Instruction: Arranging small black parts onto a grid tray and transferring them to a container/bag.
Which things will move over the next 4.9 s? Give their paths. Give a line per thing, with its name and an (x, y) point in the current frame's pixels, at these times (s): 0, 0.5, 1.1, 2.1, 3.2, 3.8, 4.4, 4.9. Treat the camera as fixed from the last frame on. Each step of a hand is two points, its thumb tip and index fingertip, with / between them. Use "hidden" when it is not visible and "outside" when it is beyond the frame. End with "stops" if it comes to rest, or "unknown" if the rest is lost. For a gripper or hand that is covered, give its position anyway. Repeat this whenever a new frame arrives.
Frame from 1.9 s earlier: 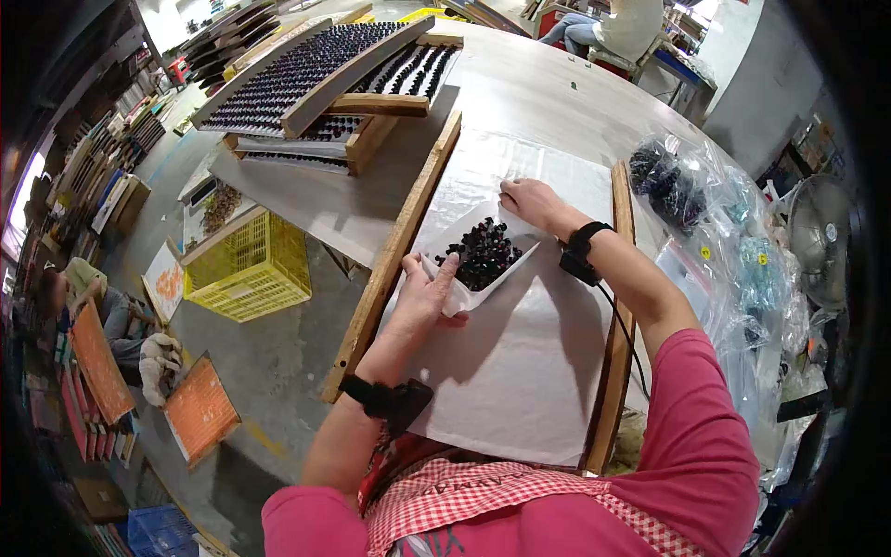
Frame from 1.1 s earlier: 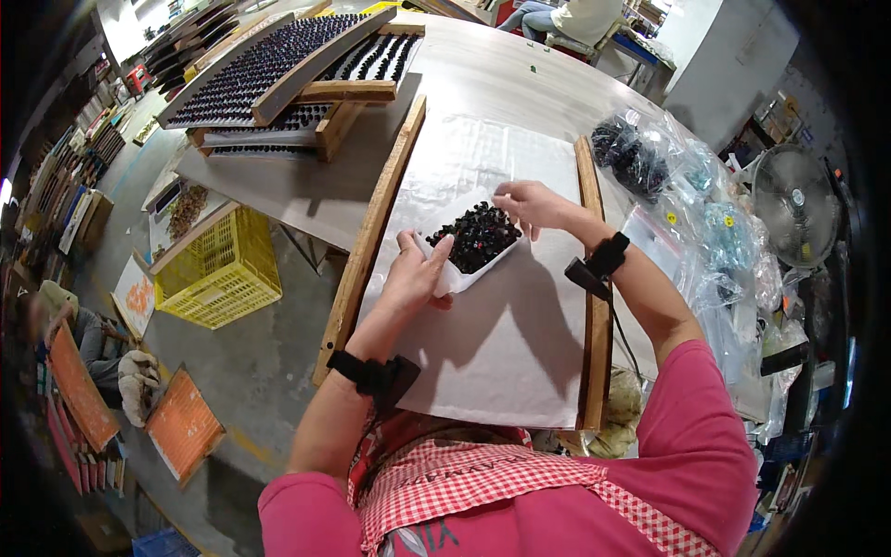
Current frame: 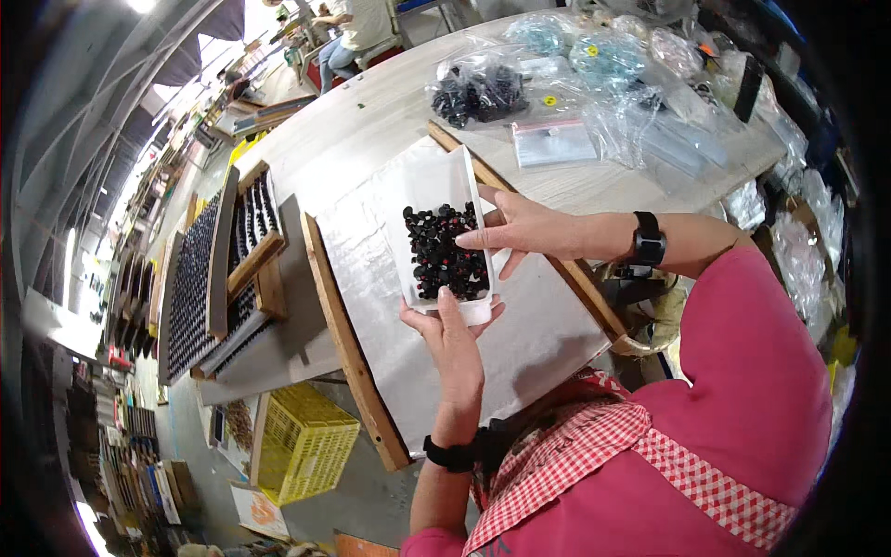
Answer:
white plastic scoop of black parts: (445, 237) (573, 168) stops
empty white tray with wooden rails: (445, 278) (443, 280) (441, 281) (307, 485) outside outside outside outside
left hand: (446, 288)/(423, 282) (391, 387)/(364, 369) (384, 394)/(383, 395) outside outside outside outside outside
right hand: (465, 228)/(470, 191) (588, 149)/(579, 144) (555, 253)/(560, 226) (488, 363)/(412, 309) outside outside outside outside

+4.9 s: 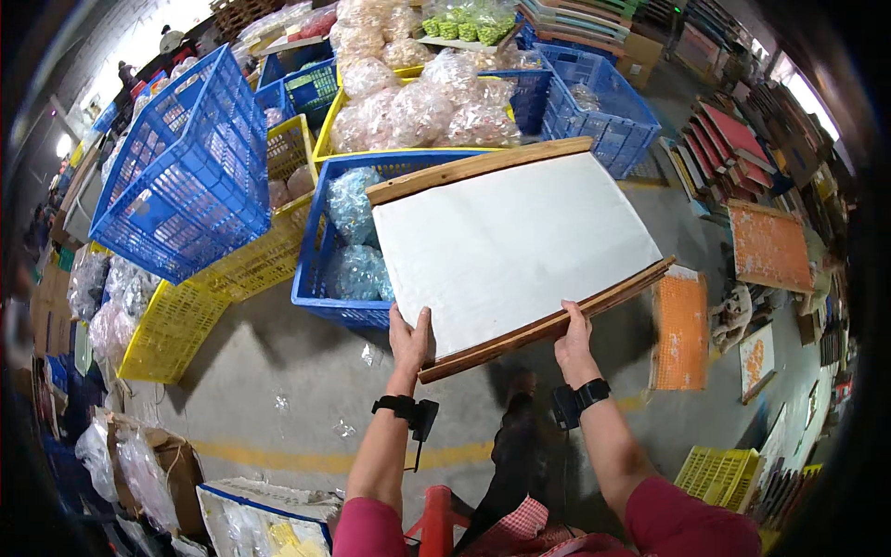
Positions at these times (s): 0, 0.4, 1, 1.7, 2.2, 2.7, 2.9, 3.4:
empty white tray with wooden rails: (512, 251) (560, 257) hidden hidden hidden hidden hidden hidden
left hand: (427, 310)/(402, 303) (402, 310)/(379, 288) unknown
right hand: (570, 301)/(572, 302) (611, 335)/(603, 346) unknown

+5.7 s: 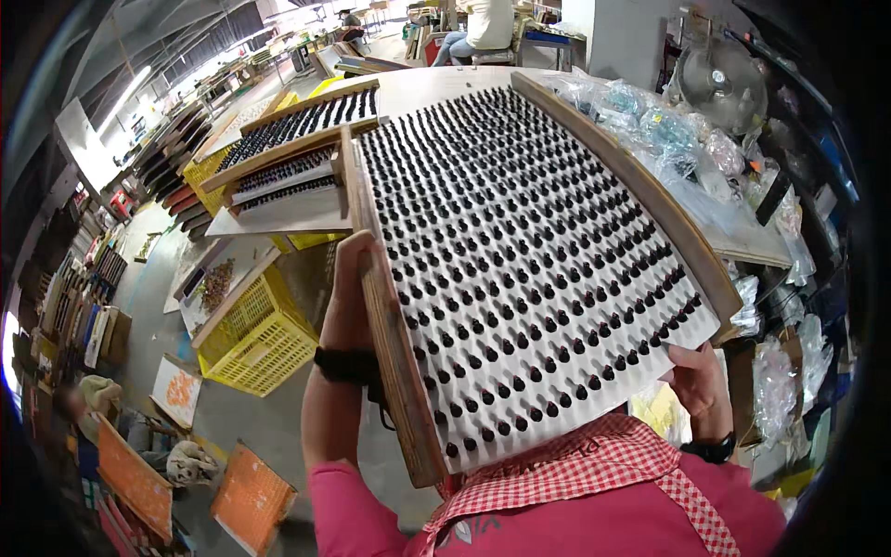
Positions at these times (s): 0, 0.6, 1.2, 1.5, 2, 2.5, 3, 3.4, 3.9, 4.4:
wood-railed tray with rows of black parts: (515, 251) (493, 242) (470, 196) (466, 196) (471, 188) (467, 185) (460, 182) stops
left hand: (373, 272)/(368, 249) (360, 235)/(375, 240) (362, 280)/(361, 280) (368, 261)/(366, 267) (344, 269)/(339, 268) (367, 269)/(363, 265) (379, 266)/(374, 265) stops
right hand: (665, 344)/(665, 305) (594, 317)/(586, 300) (525, 256)/(520, 254) (526, 279)/(518, 266) (549, 247)/(544, 219) (562, 251)/(548, 220) (555, 249)/(536, 217) (550, 250)/(530, 219) (572, 241)/(555, 206) (557, 244)/(540, 213)

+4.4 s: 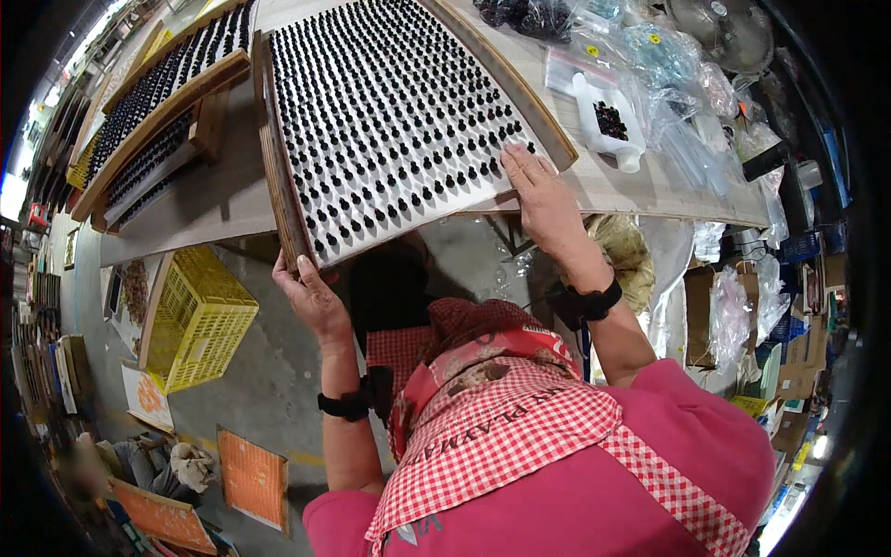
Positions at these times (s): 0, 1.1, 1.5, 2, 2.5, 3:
wood-railed tray with rows of black parts: (394, 111) (380, 117) (378, 114) (372, 122) stops
left hand: (297, 259)/(287, 248) (307, 255)/(293, 247) (309, 256)/(296, 245) (317, 255)/(304, 246) stops
right hand: (531, 192)/(509, 151) (490, 205)/(461, 168) (475, 211)/(445, 180) (448, 219)/(414, 191) (420, 232)/(386, 206) (398, 244)/(358, 223)

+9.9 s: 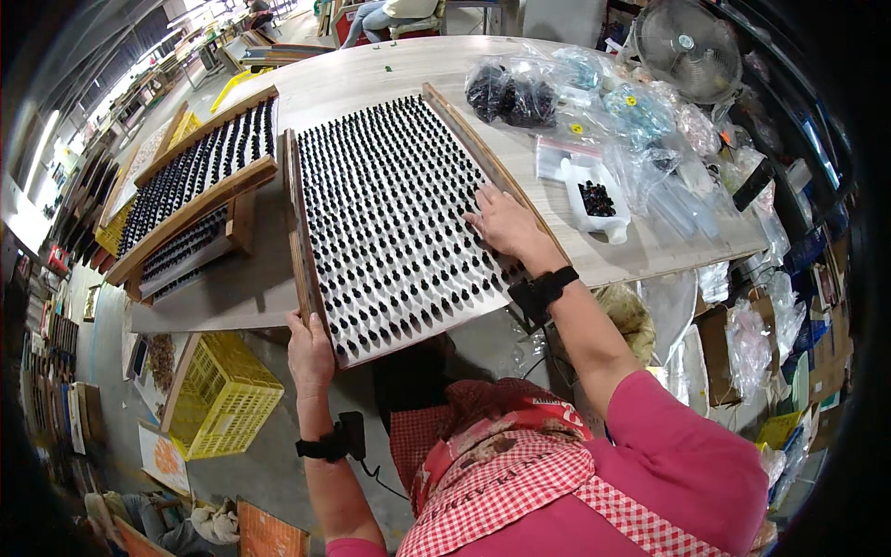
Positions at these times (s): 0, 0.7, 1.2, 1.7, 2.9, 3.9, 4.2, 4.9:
wood-railed tray with rows of black parts: (397, 216) (394, 218) (391, 216) (387, 217) (379, 219) stops
left hand: (311, 315)/(302, 312) (313, 316)/(302, 313) (313, 312)/(302, 310) (318, 310)/(305, 308) (328, 310)/(312, 310) (332, 305)/(319, 310) (336, 308)/(319, 311) (341, 306)/(323, 311)
right hand: (467, 209)/(482, 188) (472, 195)/(474, 194) (479, 198)/(476, 194) (480, 207)/(481, 204) (440, 198)/(439, 194) (408, 219)/(410, 203) (392, 217)/(394, 209) (372, 227)/(372, 219)

